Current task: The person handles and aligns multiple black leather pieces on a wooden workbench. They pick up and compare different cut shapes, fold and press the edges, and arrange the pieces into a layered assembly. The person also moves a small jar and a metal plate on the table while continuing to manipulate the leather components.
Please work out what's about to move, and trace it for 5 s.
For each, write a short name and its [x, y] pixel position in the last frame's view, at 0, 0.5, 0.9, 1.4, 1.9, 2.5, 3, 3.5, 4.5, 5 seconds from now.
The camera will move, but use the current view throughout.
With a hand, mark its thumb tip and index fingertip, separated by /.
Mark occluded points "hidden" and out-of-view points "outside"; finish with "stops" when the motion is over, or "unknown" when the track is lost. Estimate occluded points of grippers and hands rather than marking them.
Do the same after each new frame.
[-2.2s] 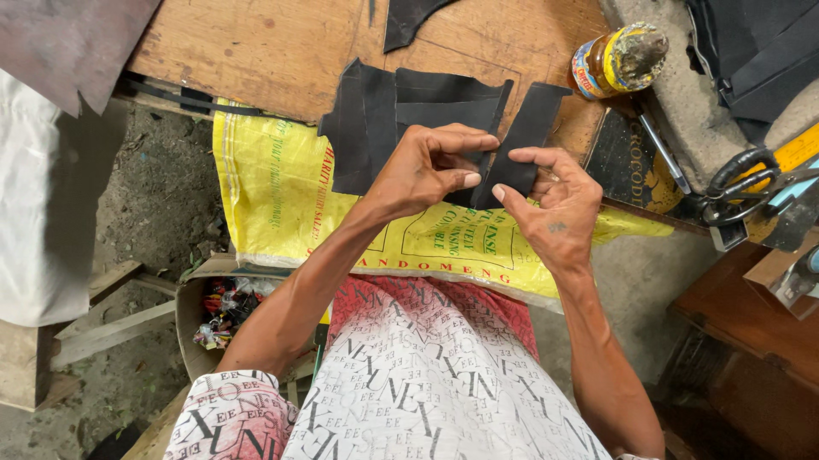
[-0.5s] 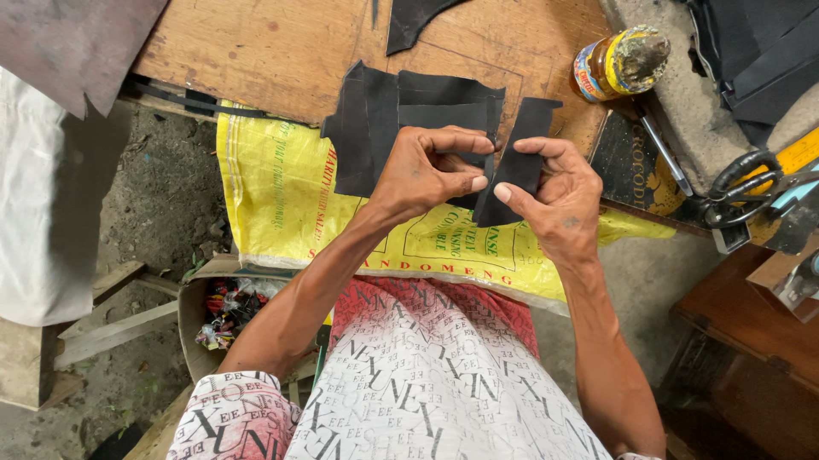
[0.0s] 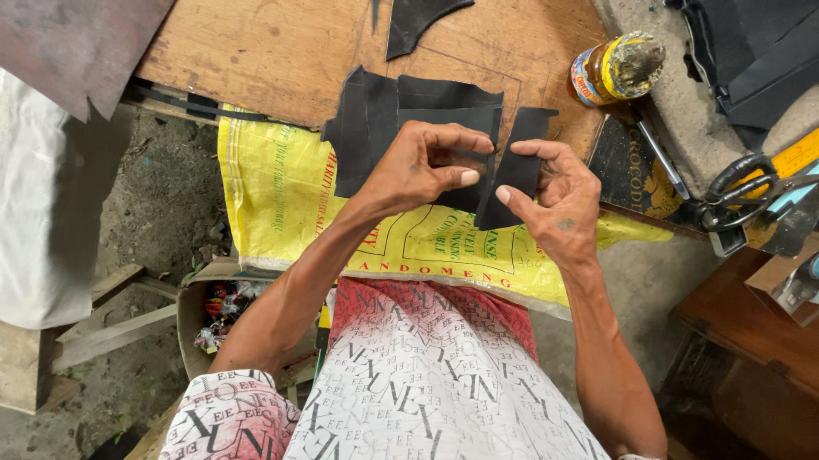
black leather strip: [514, 169] [515, 170] [514, 172] [506, 177] [503, 180] [501, 185] [498, 189] [500, 190] [496, 194] [491, 201]
right hand: [499, 191]/[516, 147] [501, 182]/[524, 143] [499, 187]/[518, 147] [500, 182]/[514, 146] [497, 177]/[509, 146] [493, 182]/[507, 145] [496, 175]/[510, 142] [498, 177]/[513, 140] [499, 174]/[511, 131] [492, 177]/[506, 131]

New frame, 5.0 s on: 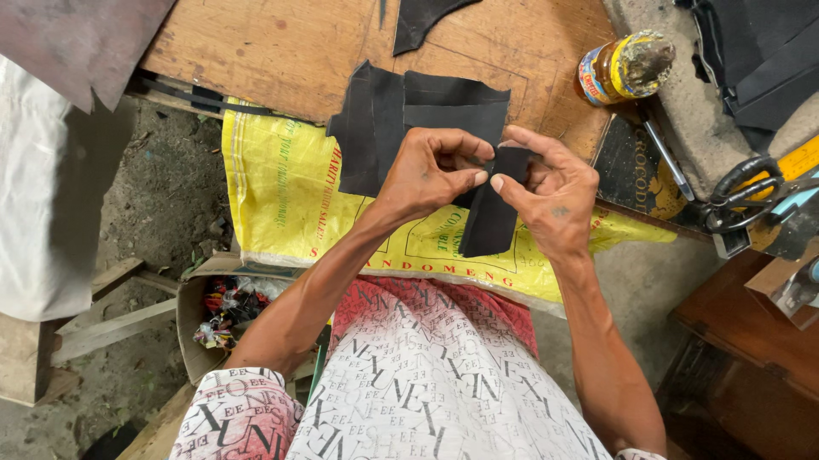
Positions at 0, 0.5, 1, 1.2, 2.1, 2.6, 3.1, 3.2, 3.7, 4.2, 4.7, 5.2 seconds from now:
black leather strip: [495, 202] [489, 203] [490, 205] [491, 206] [490, 203] [499, 205] [495, 195] [497, 207] [591, 165] [557, 166] [548, 161] [546, 161]
black leather patchwork panel: [408, 129] [408, 129] [408, 129] [408, 129] [408, 129] [408, 129] [408, 129] [408, 129] [408, 129] [437, 145] stops
left hand: [484, 173]/[489, 154] [482, 158]/[474, 143] [484, 159]/[475, 147] [487, 158]/[479, 144] [486, 154]/[478, 138] [491, 153]/[486, 136] [492, 168]/[473, 129] [500, 173]/[485, 149] [476, 234]/[475, 206] [489, 208]/[484, 182] stops
right hand: [497, 178]/[512, 132] [499, 168]/[509, 142] [499, 168]/[509, 143] [500, 168]/[509, 143] [505, 165]/[513, 145] [509, 159]/[536, 124] [517, 159]/[550, 126] [518, 162]/[550, 129] [565, 186]/[571, 167] [525, 202]/[542, 168] [514, 200]/[530, 163] [513, 200]/[529, 163]

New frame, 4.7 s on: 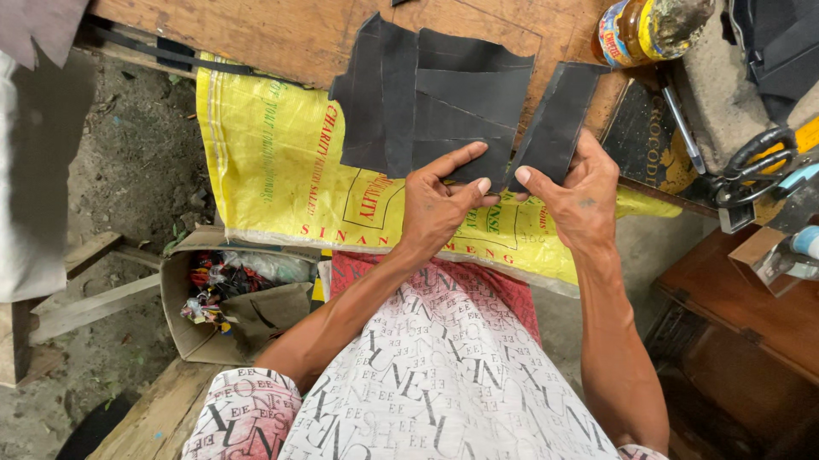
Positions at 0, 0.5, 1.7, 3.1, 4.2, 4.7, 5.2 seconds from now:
black leather strip: [557, 125] [554, 125] [548, 132] [542, 147] [541, 148] [538, 151] [550, 150]
left hand: [486, 182]/[482, 145] [486, 184]/[483, 147] [493, 176]/[480, 142] [490, 167]/[475, 137] [492, 162]/[480, 142] [494, 160]/[479, 144] [492, 195]/[480, 144]
right hand: [517, 169]/[537, 128] [516, 169]/[535, 128] [508, 177]/[531, 129] [521, 163]/[539, 113] [515, 165]/[540, 116] [511, 164]/[539, 120] [519, 159]/[550, 113]

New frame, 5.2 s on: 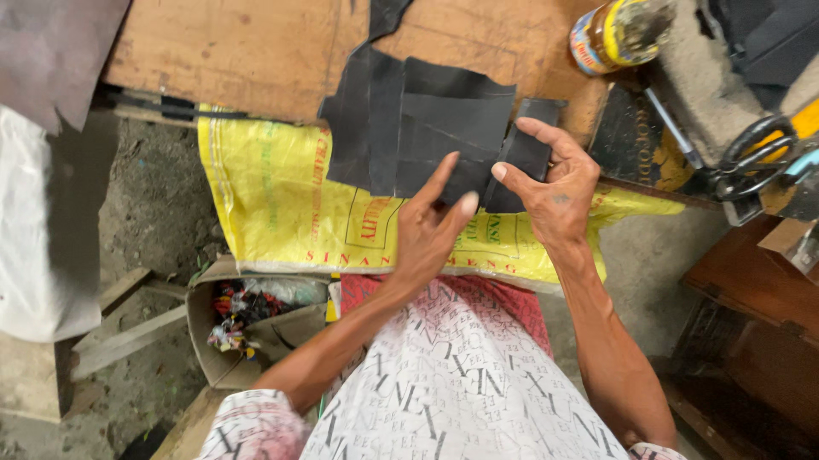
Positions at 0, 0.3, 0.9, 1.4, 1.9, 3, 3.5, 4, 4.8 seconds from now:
black leather strip: [525, 156] [529, 149] [533, 139] [533, 143] [533, 153] [536, 167] [537, 166] [534, 165] [526, 140]
black leather patchwork panel: [417, 128] [423, 146] [425, 146] [427, 146] [428, 150] [436, 153] [434, 151] [434, 150] [428, 134]
left hand: [471, 204]/[456, 157] [484, 139]/[505, 49] [486, 144]/[520, 115] [489, 146]/[525, 113] [495, 138]/[536, 94] [509, 131]/[542, 85] [512, 115]/[543, 72] [511, 113]/[538, 72] unknown
right hand: [496, 167]/[521, 121] [503, 165]/[523, 115] [513, 151]/[528, 106] [514, 148]/[531, 108] [518, 146]/[536, 108] [525, 137]/[546, 99] [531, 127]/[553, 97] [533, 121]/[549, 100] [522, 115]/[565, 66]

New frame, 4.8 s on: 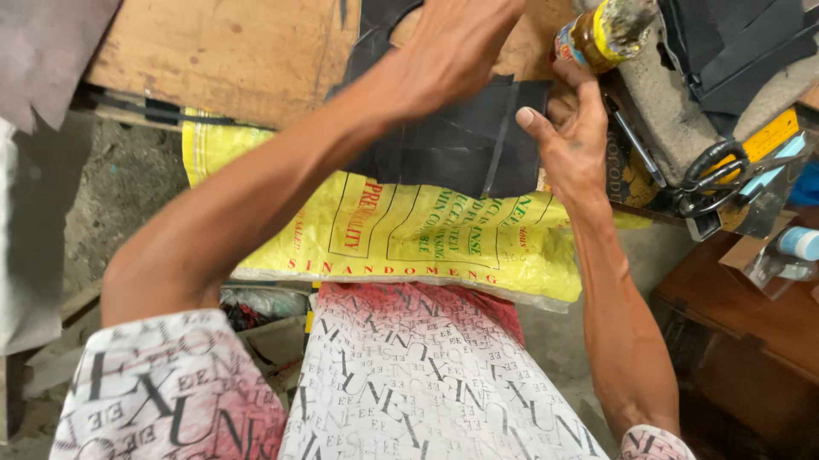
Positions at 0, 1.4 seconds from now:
black leather strip: [520, 141] [537, 123]
black leather patchwork panel: [422, 134] [433, 100]
right hand: [516, 116]/[558, 68] [506, 132]/[565, 81]

